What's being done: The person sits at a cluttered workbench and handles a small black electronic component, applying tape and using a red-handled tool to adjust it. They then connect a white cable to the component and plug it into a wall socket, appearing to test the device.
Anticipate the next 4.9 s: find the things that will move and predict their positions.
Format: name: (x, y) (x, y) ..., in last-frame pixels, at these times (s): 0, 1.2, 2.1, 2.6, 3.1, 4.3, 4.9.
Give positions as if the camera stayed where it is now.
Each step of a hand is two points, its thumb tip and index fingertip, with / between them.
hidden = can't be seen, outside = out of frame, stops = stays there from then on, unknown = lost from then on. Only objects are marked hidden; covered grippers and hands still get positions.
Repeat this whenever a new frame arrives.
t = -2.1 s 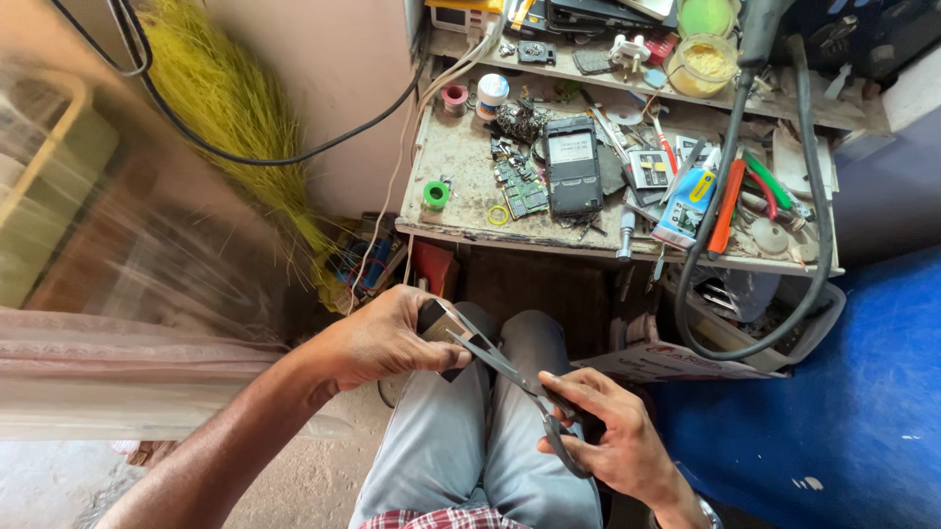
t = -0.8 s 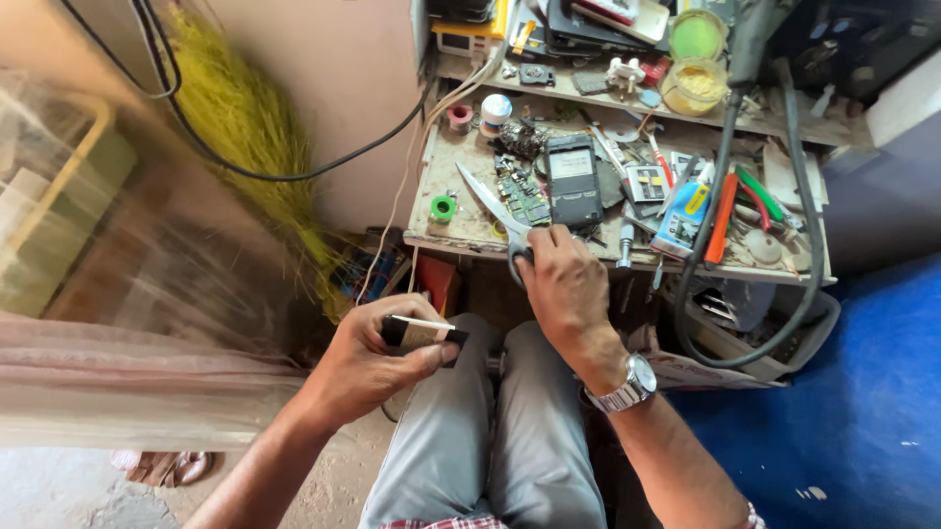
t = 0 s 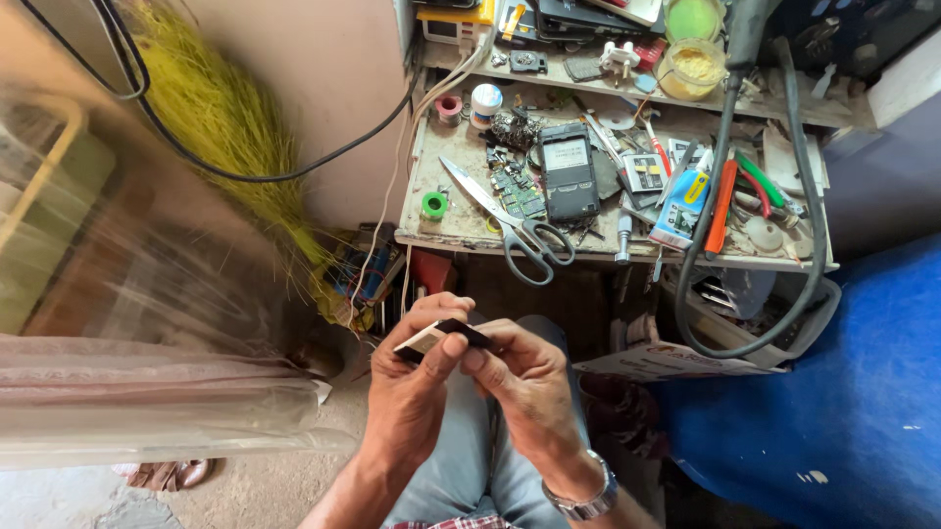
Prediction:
small black phone battery with pale label: (441, 339) (488, 380) (495, 381) (498, 383) (500, 384) (502, 367) (501, 365)
left hand: (455, 349)/(455, 323) (477, 394)/(473, 371) (480, 399)/(478, 371) (476, 398)/(477, 373) (476, 395)/(478, 376) (491, 386)/(483, 360) (483, 382)/(478, 355)
right hand: (471, 355)/(465, 342) (506, 385)/(503, 360) (512, 388)/(510, 362) (514, 388)/(513, 362) (516, 395)/(517, 362) (515, 372)/(514, 349) (520, 368)/(516, 347)

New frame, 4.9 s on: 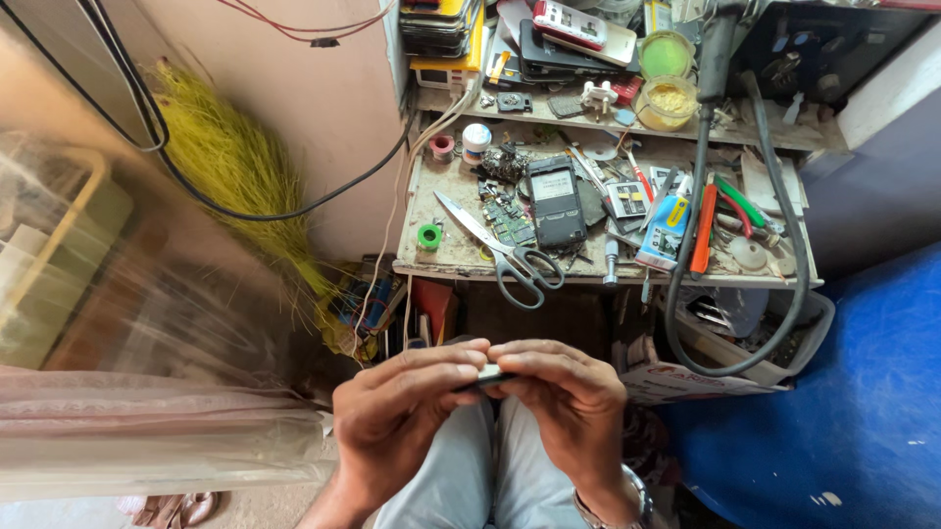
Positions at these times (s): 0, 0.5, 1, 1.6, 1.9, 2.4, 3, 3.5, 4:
small black phone battery with pale label: (490, 378) (471, 306) (422, 238) (428, 235) (429, 235) (434, 232) (433, 235) stops
left hand: (472, 394)/(466, 369) (456, 313)/(454, 299) (412, 249)/(407, 237) (416, 241)/(414, 230) (417, 242)/(412, 221) (420, 232)/(420, 235) (420, 229)/(399, 221) stops
right hand: (509, 380)/(504, 360) (489, 309)/(484, 293) (436, 243)/(432, 228) (444, 240)/(438, 229) (445, 240)/(437, 229) (444, 241)/(437, 231) (444, 242)/(439, 231) (447, 226)/(436, 226) (443, 230)/(444, 224)

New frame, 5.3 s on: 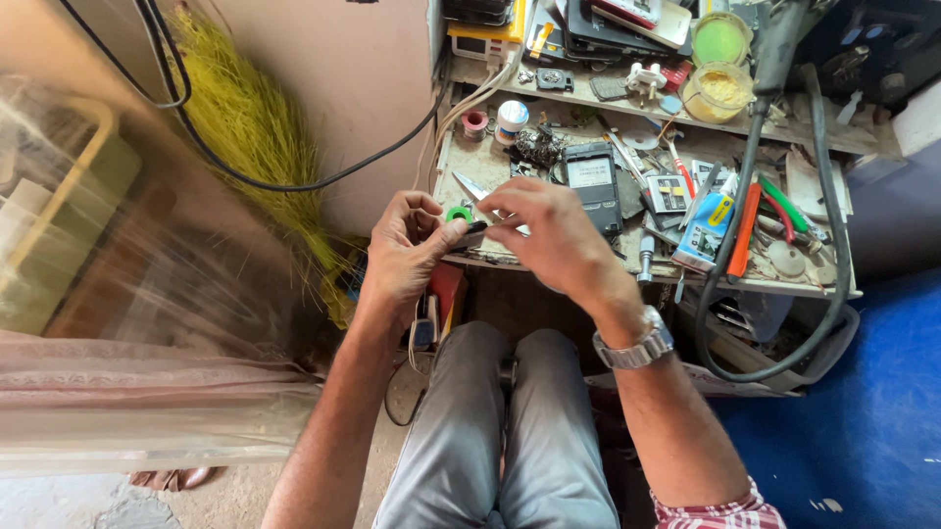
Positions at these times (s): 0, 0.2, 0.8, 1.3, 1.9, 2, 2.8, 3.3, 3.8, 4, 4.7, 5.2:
small black phone battery with pale label: (473, 229) (476, 229) (472, 233) (471, 236) (479, 230) (479, 230) (465, 240) (472, 230) (465, 235) (466, 252) (474, 323) (476, 365)
left hand: (461, 224)/(442, 211) (461, 225)/(442, 211) (463, 225)/(455, 221) (464, 234)/(459, 224) (463, 240)/(461, 229) (466, 240)/(461, 229) (464, 261)/(453, 223) (457, 235)/(453, 220) (459, 236)/(456, 221) (444, 256)/(442, 241) (471, 359)/(491, 338) (456, 382)/(456, 376)
right hand: (487, 231)/(481, 209) (483, 239)/(480, 216) (478, 236)/(477, 220) (477, 238)/(475, 222) (486, 240)/(481, 222) (486, 240)/(483, 221) (486, 229)/(477, 222) (484, 236)/(478, 211) (479, 238)/(472, 219) (487, 258)/(480, 225) (520, 344)/(499, 319) (524, 369)/(505, 346)

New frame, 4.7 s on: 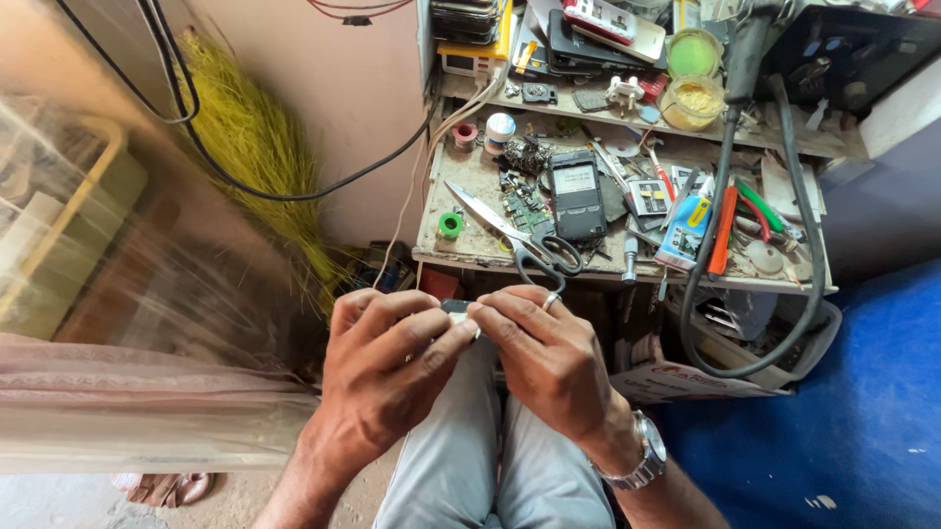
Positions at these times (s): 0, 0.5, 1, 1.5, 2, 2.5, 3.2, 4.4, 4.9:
small black phone battery with pale label: (457, 312) (459, 348) (471, 362) (473, 359) (475, 375) (471, 384) (477, 385) (487, 385) (485, 386)
left hand: (455, 345)/(472, 322) (441, 365)/(440, 357) (447, 397)/(451, 374) (449, 363)/(445, 340) (461, 362)/(466, 357) (456, 362)/(459, 344) (445, 365)/(456, 361) (456, 392)/(468, 384) (456, 384)/(462, 363)
right hand: (502, 333)/(480, 307) (506, 355)/(486, 330) (514, 357)/(499, 344) (495, 370)/(492, 357) (489, 377)/(483, 368) (488, 381)/(486, 374) (499, 378)/(488, 378) (514, 371)/(492, 377) (508, 381)/(493, 381)

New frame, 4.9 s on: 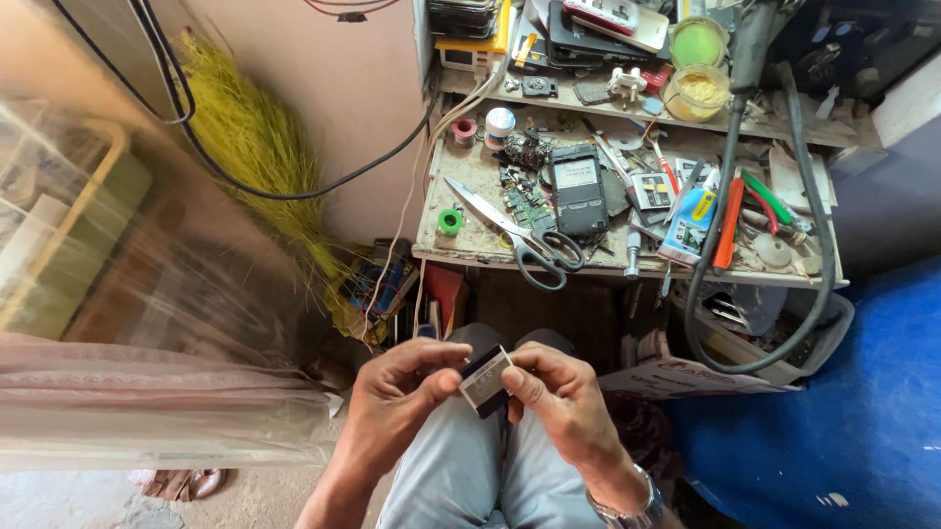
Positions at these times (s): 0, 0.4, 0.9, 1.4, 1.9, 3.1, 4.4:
small black phone battery with pale label: (487, 381) (479, 385) (482, 391) (477, 395) (531, 354) (597, 364) (588, 362)
left hand: (457, 379)/(464, 358) (471, 374)/(475, 374) (478, 379)/(478, 376) (454, 361)/(475, 364) (513, 396)/(484, 351) (467, 170)/(464, 146) (573, 386)/(576, 345)
right hand: (509, 376)/(495, 376) (493, 388)/(489, 377) (488, 395)/(491, 381) (497, 393)/(490, 387) (549, 363)/(537, 341) (614, 376)/(601, 362) (595, 379)/(587, 358)

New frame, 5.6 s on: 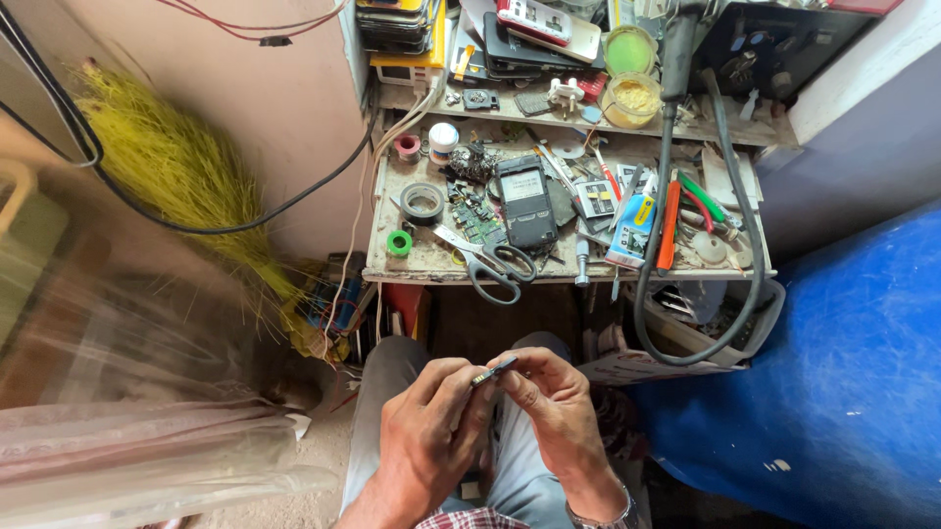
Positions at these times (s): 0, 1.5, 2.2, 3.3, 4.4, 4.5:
small black phone battery with pale label: (493, 372) (362, 282) stops
red-orange handled cutter: (669, 226) (742, 228) (410, 289) (413, 290) (403, 287) (398, 290)
left hand: (486, 391)/(481, 370) (369, 288)/(360, 283) (363, 283)/(363, 267) stops
right hand: (509, 379)/(503, 362) (714, 238)/(711, 232) (418, 327)/(415, 287) (422, 326)/(413, 288) (415, 329)/(407, 291) (412, 328)/(403, 291)

